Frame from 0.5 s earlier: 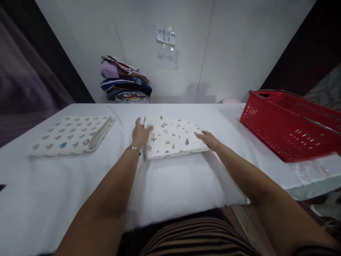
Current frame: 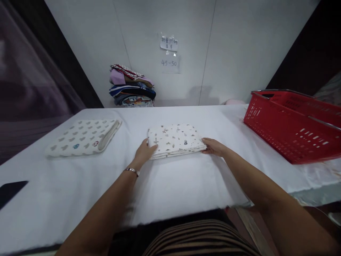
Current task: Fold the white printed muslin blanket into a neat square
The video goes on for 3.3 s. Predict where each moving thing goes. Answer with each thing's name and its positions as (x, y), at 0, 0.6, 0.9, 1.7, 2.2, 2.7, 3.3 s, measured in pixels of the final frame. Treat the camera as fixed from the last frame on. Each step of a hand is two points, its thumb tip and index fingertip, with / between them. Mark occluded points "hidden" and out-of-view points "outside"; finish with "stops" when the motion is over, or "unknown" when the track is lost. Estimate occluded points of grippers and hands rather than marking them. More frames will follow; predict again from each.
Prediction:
white printed muslin blanket: (175, 140) (176, 141) (177, 139) (179, 142) (188, 140) (195, 160) (187, 164)
left hand: (157, 145)/(149, 140) (159, 152)/(154, 143) (163, 160)/(166, 149) (155, 157)/(163, 147) (151, 149)/(162, 134) (157, 142)/(162, 130) (162, 141)/(162, 142)
right hand: (201, 140)/(199, 141) (201, 142)/(202, 139) (202, 141)/(202, 135) (206, 139)/(202, 137) (212, 143)/(211, 130) (212, 123)/(215, 125) (198, 133)/(199, 132)

